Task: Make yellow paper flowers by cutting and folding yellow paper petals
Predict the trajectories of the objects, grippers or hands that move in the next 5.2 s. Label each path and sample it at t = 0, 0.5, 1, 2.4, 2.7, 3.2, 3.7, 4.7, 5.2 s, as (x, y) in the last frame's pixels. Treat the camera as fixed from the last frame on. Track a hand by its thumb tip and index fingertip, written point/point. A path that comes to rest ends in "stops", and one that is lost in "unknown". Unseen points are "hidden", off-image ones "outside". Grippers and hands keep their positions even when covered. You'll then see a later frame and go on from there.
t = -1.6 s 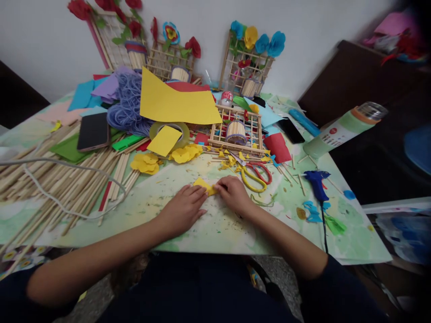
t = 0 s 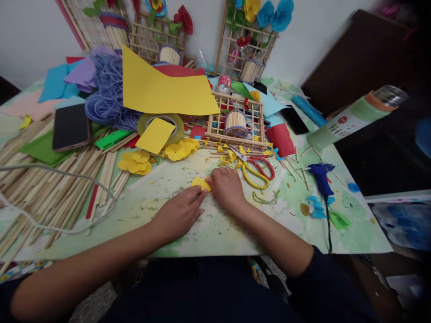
left hand: (203, 210)/(206, 193) (203, 208)/(206, 194) (202, 210)/(205, 195) (201, 209)/(204, 197) (201, 208)/(203, 197) (202, 208)/(204, 197) (202, 208)/(206, 195) (203, 200)/(205, 195) (199, 194)/(199, 194)
right hand: (208, 179)/(213, 178) (207, 179)/(213, 178) (215, 179)/(214, 170) (209, 191)/(208, 192) (206, 185)/(211, 188) (206, 182)/(212, 185) (206, 182)/(212, 182) (209, 193)/(205, 191) (208, 193)/(205, 190)

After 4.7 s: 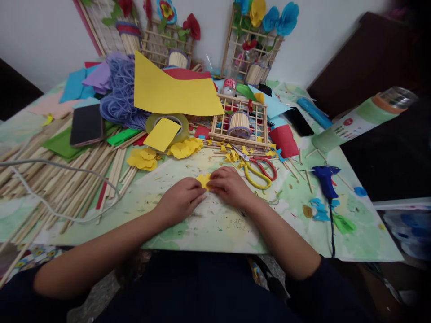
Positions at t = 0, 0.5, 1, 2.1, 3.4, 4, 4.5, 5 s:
small yellow paper piece: (203, 181) (203, 179) (202, 180) (202, 180) (206, 176) (206, 177) (209, 176) (212, 176)
left hand: (205, 197)/(207, 193) (202, 191)/(201, 191) (201, 197)/(201, 194) (201, 201)/(203, 190) (209, 205)/(210, 186) (208, 204)/(211, 186) (204, 192)/(203, 177) (207, 185)/(206, 183)
right hand: (211, 191)/(207, 189) (210, 190)/(207, 187) (208, 183)/(210, 184) (209, 180)/(211, 182) (214, 174)/(217, 175) (213, 173)/(213, 165) (213, 180)/(217, 180) (215, 179)/(221, 183)

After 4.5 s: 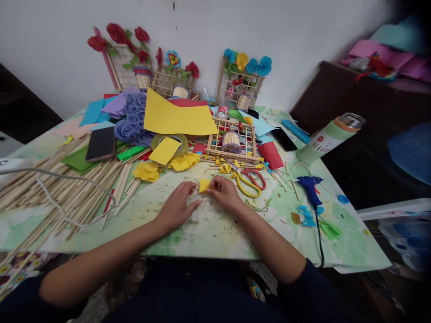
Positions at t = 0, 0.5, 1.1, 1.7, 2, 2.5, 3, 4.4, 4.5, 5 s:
small yellow paper piece: (204, 186) (207, 185) (206, 189) (204, 193) (204, 194) (204, 193) (209, 188) (195, 167) stops
scissors with yellow and red handles: (246, 179) (246, 179) (246, 179) (246, 179) (246, 179) (246, 179) (246, 179) (240, 171) (238, 171) (215, 189)
left hand: (200, 200)/(199, 187) (202, 194)/(202, 192) (201, 199)/(201, 199) (201, 205)/(201, 199) (200, 205)/(201, 200) (202, 210)/(204, 197) unknown
right hand: (208, 190)/(211, 189) (209, 188)/(214, 191) (205, 198)/(206, 199) (204, 189)/(209, 191) (205, 190)/(210, 190) (205, 189)/(209, 190) (216, 181)/(213, 180) (243, 176)/(249, 162) (238, 175)/(244, 159) (210, 196)/(214, 175)

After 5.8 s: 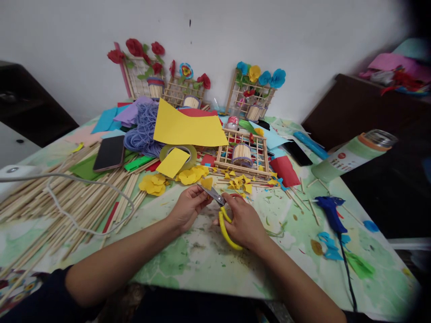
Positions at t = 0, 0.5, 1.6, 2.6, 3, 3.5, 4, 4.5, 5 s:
scissors with yellow and red handles: (224, 210) (225, 211) (227, 214) (232, 205) (229, 208) (230, 209) (230, 209) (230, 210) (237, 202)
left hand: (211, 192)/(211, 188) (211, 193)/(210, 191) (209, 196)/(207, 198) (206, 188)/(202, 186) (208, 191)/(206, 190) (208, 191)/(207, 190) (210, 193)/(207, 195) (210, 194)/(208, 196) (208, 190)/(203, 186)
right hand: (217, 218)/(221, 195) (217, 220)/(221, 197) (221, 221)/(221, 208) (228, 210)/(229, 195) (224, 214)/(226, 197) (226, 217)/(227, 196) (225, 218)/(225, 196) (224, 218)/(225, 196) (231, 204)/(232, 190)

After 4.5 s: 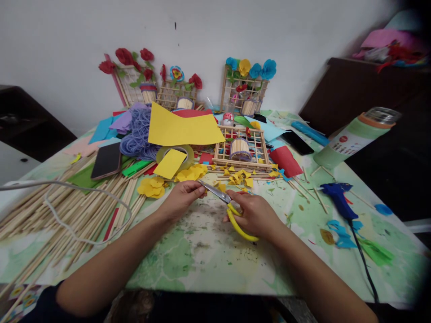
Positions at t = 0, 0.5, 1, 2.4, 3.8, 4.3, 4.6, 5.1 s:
small yellow paper piece: (203, 187) (204, 186) (198, 179) (200, 181) (210, 198) (220, 208) stops
scissors with yellow and red handles: (231, 205) (237, 197) (231, 201) (228, 206) (243, 189) (252, 192) stops
left hand: (209, 190)/(207, 192) (206, 187)/(202, 183) (201, 183)/(196, 179) (201, 187)/(200, 181) (214, 193)/(212, 196) (222, 204)/(221, 207) (223, 210)/(222, 208) (218, 212)/(224, 207)
right hand: (226, 214)/(225, 192) (231, 200)/(232, 186) (227, 208)/(227, 192) (223, 213)/(224, 192) (233, 195)/(238, 192) (225, 206)/(227, 212) stops

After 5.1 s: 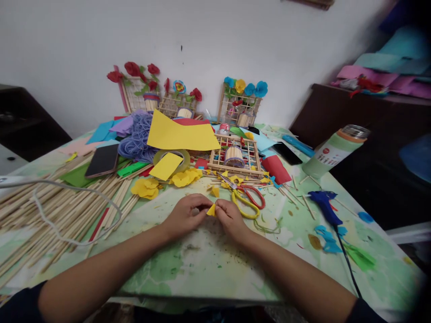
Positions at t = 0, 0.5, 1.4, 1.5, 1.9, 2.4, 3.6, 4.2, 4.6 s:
small yellow paper piece: (211, 210) (215, 209) (216, 207) (215, 209) (213, 209) (213, 209) (215, 202) (211, 205) (210, 203)
left hand: (210, 212)/(216, 207) (214, 211)/(220, 200) (216, 211)/(218, 205) (216, 214)/(218, 209) (213, 207)/(213, 206) (212, 207)/(210, 211) (214, 204)/(204, 210) (213, 204)/(211, 207) (209, 205)/(207, 208)
right hand: (216, 207)/(220, 216) (217, 204)/(220, 215) (218, 203)/(218, 210) (218, 203)/(218, 210) (213, 208)/(215, 204) (212, 208)/(218, 213) (223, 196)/(220, 205) (220, 201)/(217, 196) (213, 201)/(214, 204)

